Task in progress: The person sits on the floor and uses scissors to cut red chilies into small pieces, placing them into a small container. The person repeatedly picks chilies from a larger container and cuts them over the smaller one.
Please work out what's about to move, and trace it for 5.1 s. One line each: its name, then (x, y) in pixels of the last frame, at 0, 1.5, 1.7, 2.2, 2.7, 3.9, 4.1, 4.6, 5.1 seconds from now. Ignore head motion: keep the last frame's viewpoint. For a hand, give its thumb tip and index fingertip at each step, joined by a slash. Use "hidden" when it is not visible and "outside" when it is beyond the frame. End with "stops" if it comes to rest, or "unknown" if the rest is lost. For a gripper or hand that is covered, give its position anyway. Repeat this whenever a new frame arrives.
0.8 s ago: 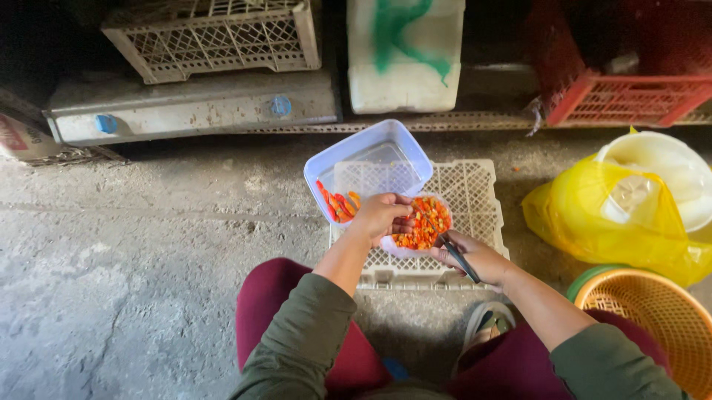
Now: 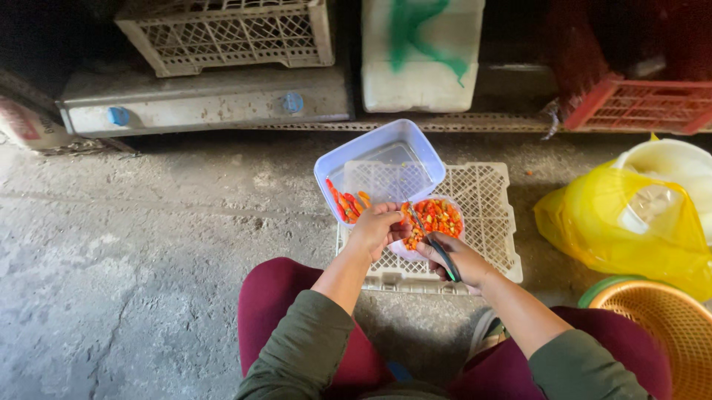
black-handled scissors: (434, 244) (443, 258) (444, 260) (440, 256) (438, 258) (439, 259) (438, 258) (439, 255) (445, 252)
small chili pepper: (405, 213) (415, 231) (418, 235) (413, 231) (412, 231) (414, 231) (411, 229) (411, 223) hidden
bunch of whole red and orange chilies: (349, 204) (349, 204) (349, 204) (349, 204) (349, 204) (349, 204) (349, 204) (349, 204) (337, 198)
left hand: (399, 214)/(404, 211) (409, 231)/(409, 229) (415, 232)/(416, 233) (410, 233)/(411, 231) (410, 232)/(409, 232) (414, 233)/(413, 232) (411, 230)/(410, 230) (417, 227)/(412, 229) (371, 206)/(343, 184)
right hand: (420, 245)/(421, 251) (428, 264)/(433, 272) (429, 261)/(433, 267) (428, 259)/(431, 268) (426, 260)/(432, 272) (426, 260)/(430, 271) (427, 258)/(430, 271) (429, 260)/(435, 272) (434, 258)/(439, 266)

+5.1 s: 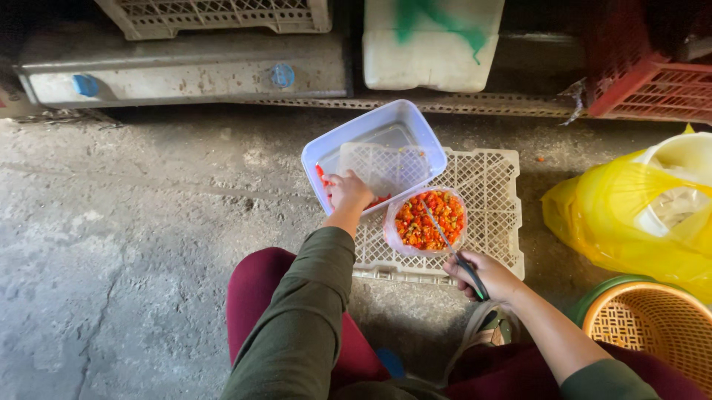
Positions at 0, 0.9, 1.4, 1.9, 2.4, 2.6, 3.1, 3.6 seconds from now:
bunch of whole red and orange chilies: (336, 187) (395, 170) (396, 161) (360, 159) stops
left hand: (374, 198)/(343, 172) (385, 188)/(368, 172) (404, 179)/(416, 171) (420, 177)/(429, 167) (384, 161)/(385, 152) (405, 177)/(421, 167) (391, 195)/(396, 182) (373, 182)/(380, 172)

